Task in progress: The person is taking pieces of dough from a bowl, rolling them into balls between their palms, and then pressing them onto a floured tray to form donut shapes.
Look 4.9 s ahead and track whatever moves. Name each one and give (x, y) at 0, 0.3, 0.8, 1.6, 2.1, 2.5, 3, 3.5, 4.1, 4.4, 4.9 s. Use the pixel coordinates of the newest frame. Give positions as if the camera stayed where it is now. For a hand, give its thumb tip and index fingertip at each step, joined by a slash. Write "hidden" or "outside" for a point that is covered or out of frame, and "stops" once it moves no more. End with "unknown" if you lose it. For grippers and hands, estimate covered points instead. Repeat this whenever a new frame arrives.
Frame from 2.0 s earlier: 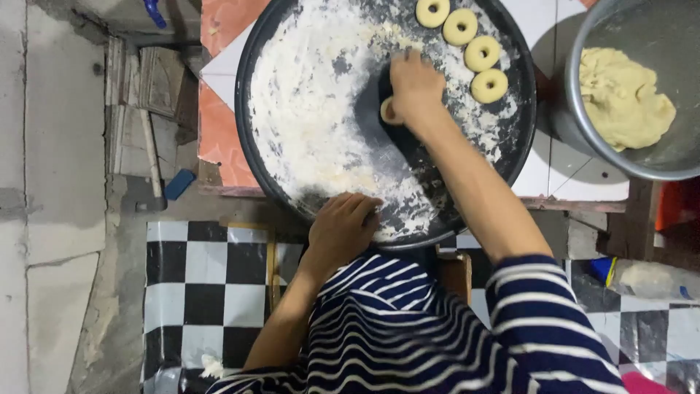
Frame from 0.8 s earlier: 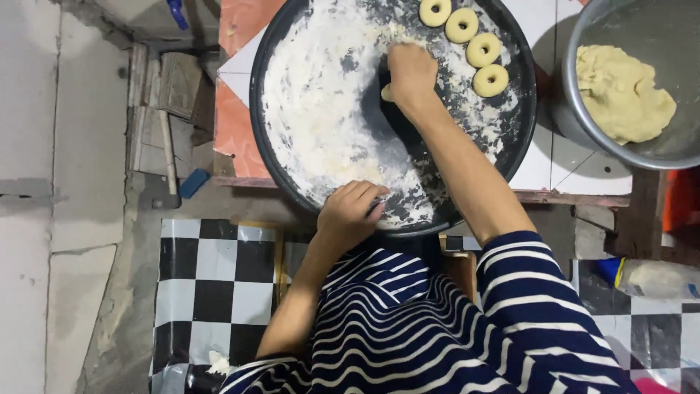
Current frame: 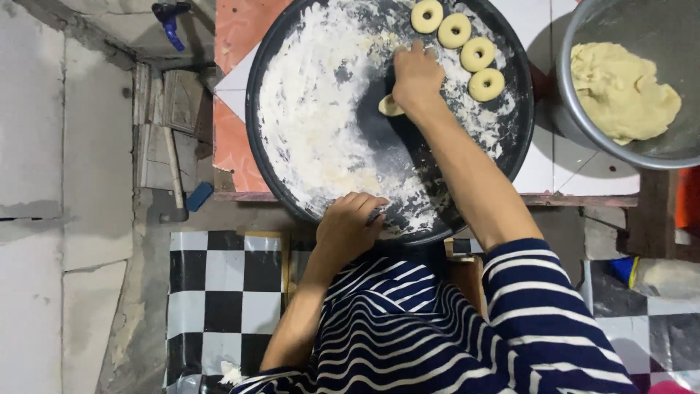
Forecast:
small pale dough ball: (390, 105) (386, 103) (391, 111) (398, 125) (387, 99) (395, 107) (391, 107) (387, 100) (393, 102) (393, 107) (392, 116)
right hand: (402, 96)/(402, 69) (395, 95)/(394, 97) (407, 117)/(404, 112) (410, 145)/(403, 141) (386, 105)/(399, 84) (403, 123)/(401, 117) (404, 89)/(402, 78) (394, 117)/(388, 102) (407, 98)/(402, 77) (398, 87)/(395, 89) (399, 122)/(398, 69)

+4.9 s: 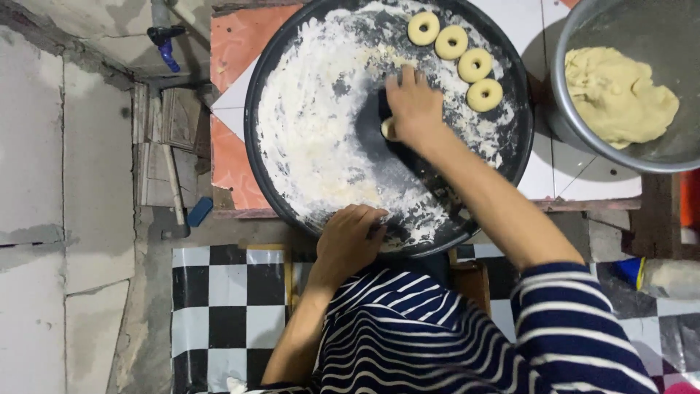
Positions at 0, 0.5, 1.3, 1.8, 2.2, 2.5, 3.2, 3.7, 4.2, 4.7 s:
small pale dough ball: (392, 129) (380, 107) hidden hidden (389, 110) (398, 112) (390, 107) hidden hidden hidden
right hand: (399, 136)/(396, 83) (384, 107)/(387, 109) (395, 95)/(390, 94) (393, 143)/(393, 143) (393, 109)/(394, 83) (417, 133)/(404, 113) (412, 93)/(400, 98) (402, 137)/(398, 140) (382, 95)/(378, 92) (396, 135)/(391, 135)

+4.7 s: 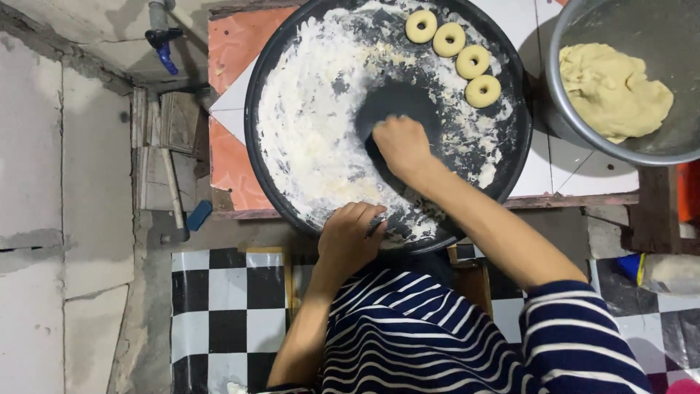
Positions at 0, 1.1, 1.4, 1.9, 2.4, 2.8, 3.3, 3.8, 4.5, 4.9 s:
small pale dough ball: hidden (389, 141) (382, 119) (403, 139) (389, 117) (399, 124) (387, 112) (399, 133) (387, 112) (402, 132)
right hand: (391, 137)/(387, 137) (398, 144)/(395, 96) (379, 127)/(389, 98) (412, 152)/(411, 147) (397, 109)/(391, 98) (403, 140)/(400, 130) (395, 111)/(393, 88) (406, 146)/(407, 144) (405, 105)/(399, 107) (401, 146)/(403, 143)

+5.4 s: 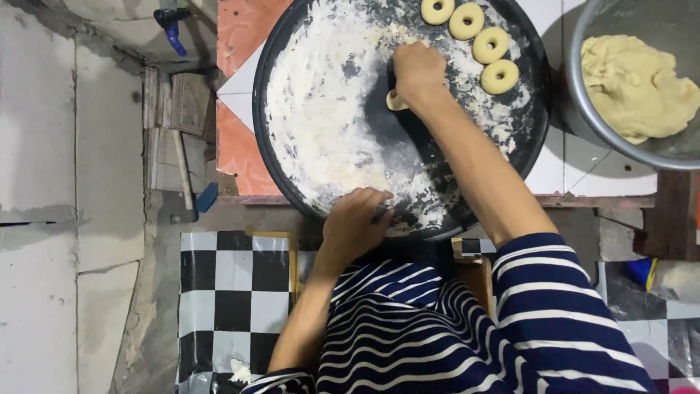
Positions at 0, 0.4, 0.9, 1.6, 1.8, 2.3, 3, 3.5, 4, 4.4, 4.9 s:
small pale dough ball: (397, 100) (404, 106) (400, 104) (409, 86) (405, 92) (408, 91) (404, 125) (417, 100) (413, 122) (432, 90) (407, 115)
left hand: (392, 213)/(389, 200) (421, 135)/(416, 116) (404, 115)/(401, 107) (416, 76)/(407, 75) (404, 107)/(399, 89) (406, 91)/(402, 64) (378, 136)/(394, 132) (396, 88)/(408, 96) (398, 138)/(407, 129) (425, 87)/(424, 76) (397, 127)/(403, 121)
right hand: (401, 103)/(412, 83) (458, 122)/(454, 116) (513, 159)/(562, 139) (509, 162)/(541, 138) (510, 161)/(542, 137) (509, 158)/(541, 132) (514, 155)/(542, 126) (513, 153)/(541, 125) (511, 158)/(543, 133) stops

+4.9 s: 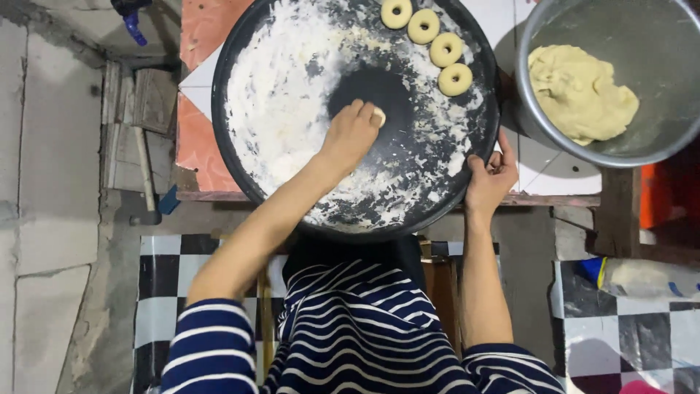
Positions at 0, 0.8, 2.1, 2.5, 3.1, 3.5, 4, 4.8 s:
left hand: (366, 128)/(371, 122) (378, 94)/(394, 107) (371, 119)/(371, 118) (367, 111)/(380, 88) (372, 124)/(379, 105) (382, 128)/(378, 109) (369, 109)/(390, 93) (382, 86)/(390, 81)

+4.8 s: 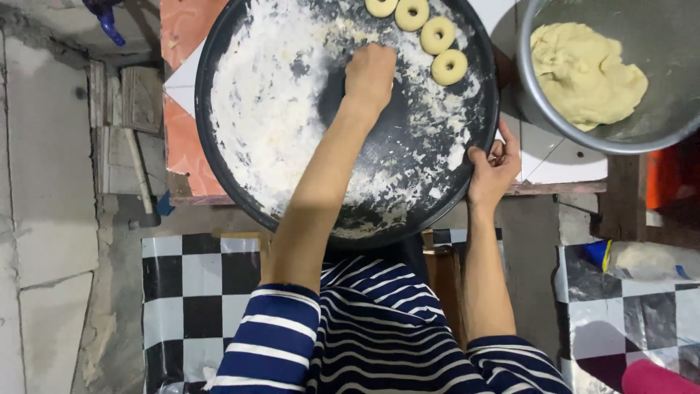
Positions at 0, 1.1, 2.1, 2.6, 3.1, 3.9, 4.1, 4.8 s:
left hand: (372, 82)/(380, 76) (389, 93)/(376, 93) (398, 111)/(379, 108) (364, 116)/(374, 110) (390, 117)/(378, 108) (368, 109)/(378, 91) (350, 140)/(366, 109) (378, 98)/(377, 95)

